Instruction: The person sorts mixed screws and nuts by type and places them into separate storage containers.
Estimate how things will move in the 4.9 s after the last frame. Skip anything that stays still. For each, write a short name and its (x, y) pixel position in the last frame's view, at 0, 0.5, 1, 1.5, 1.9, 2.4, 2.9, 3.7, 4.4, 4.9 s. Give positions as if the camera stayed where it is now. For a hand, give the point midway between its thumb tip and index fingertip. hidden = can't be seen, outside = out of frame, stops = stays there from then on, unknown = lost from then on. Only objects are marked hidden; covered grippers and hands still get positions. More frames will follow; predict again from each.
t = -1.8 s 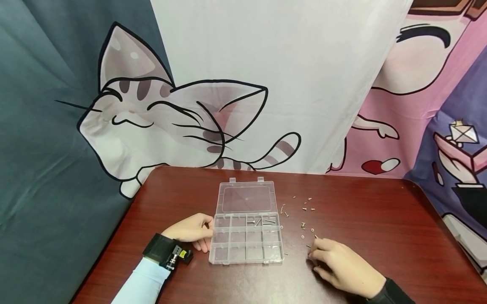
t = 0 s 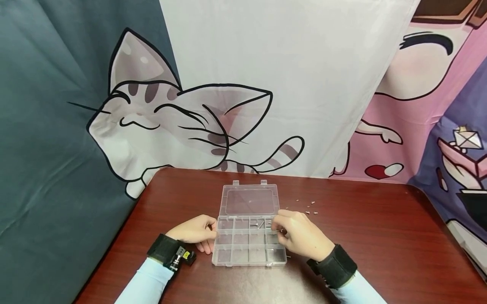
thin silver screw: hidden hidden hidden hidden hidden (311, 247) (311, 246) (285, 231) (274, 231) hidden
right hand: (272, 233) (270, 230) (264, 229) (278, 225) (302, 243) (306, 248) (309, 249) (281, 233) (269, 231) (257, 235)

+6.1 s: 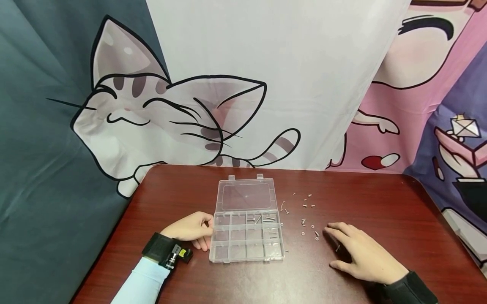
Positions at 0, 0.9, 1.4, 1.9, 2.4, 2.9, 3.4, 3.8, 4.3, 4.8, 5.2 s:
thin silver screw: (338, 247) (336, 250) (309, 230) (276, 215) (269, 221) (270, 226) (271, 232) (272, 236) stops
right hand: (320, 246) (337, 255) (309, 234) (274, 217) (265, 221) (256, 225) (265, 219) (294, 212) (307, 208) stops

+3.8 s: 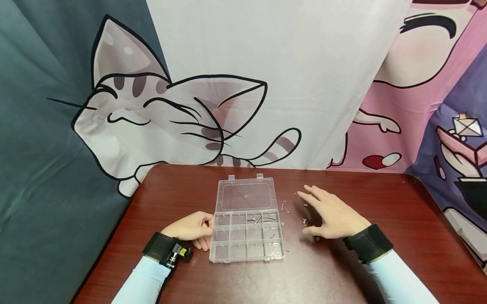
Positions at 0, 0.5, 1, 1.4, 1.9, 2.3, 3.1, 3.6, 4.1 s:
short silver screw: (313, 205) (313, 205) (312, 207) (310, 206) (300, 215) (278, 235) (268, 252) stops
right hand: (295, 212) (307, 208) (305, 208) (307, 209) (297, 218) (278, 237) (264, 254) (255, 248) (280, 218)

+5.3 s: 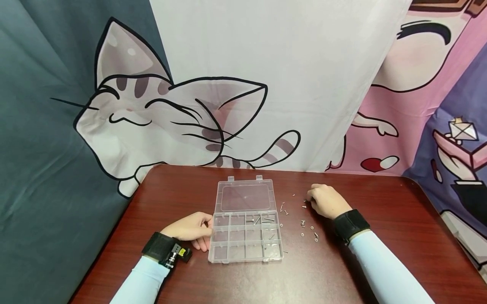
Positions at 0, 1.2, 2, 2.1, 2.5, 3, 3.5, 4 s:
short silver screw: (308, 198) (281, 232) (270, 248) stops
right hand: (305, 203) (280, 235) (267, 251) (263, 251) (253, 250) (272, 220) (292, 207) (302, 211)

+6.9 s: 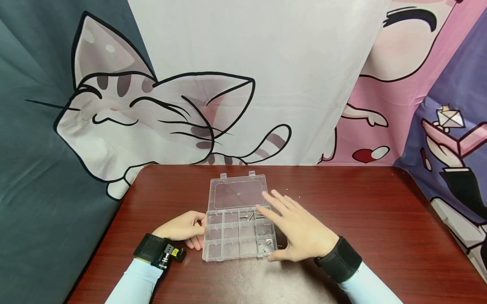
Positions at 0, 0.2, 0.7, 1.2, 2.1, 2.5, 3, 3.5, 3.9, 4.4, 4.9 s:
thick silver screw: (296, 216) (296, 216) (296, 216) (294, 215) (293, 213) (285, 214) (273, 230) (266, 240) stops
right hand: (257, 232) (268, 222) (287, 215) (290, 218) (290, 215) (282, 217) (273, 231) (267, 240) (250, 244) (253, 238) (265, 226)

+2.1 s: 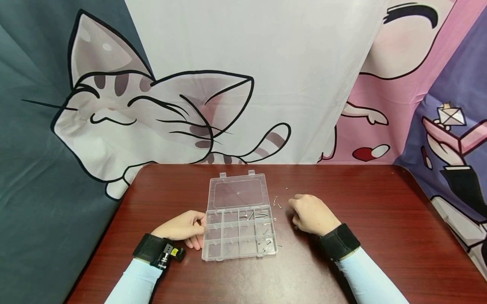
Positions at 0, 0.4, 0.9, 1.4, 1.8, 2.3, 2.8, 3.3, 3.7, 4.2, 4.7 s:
thick silver screw: (293, 213) (285, 214) (273, 230) (266, 239) stops
short silver screw: hidden hidden hidden hidden hidden hidden hidden hidden (310, 227) (311, 227) (293, 225)
right hand: (290, 214) (282, 217) (272, 230) (266, 240) (249, 244) (252, 238) (264, 225) (294, 229) (303, 232) (308, 231) (292, 228)

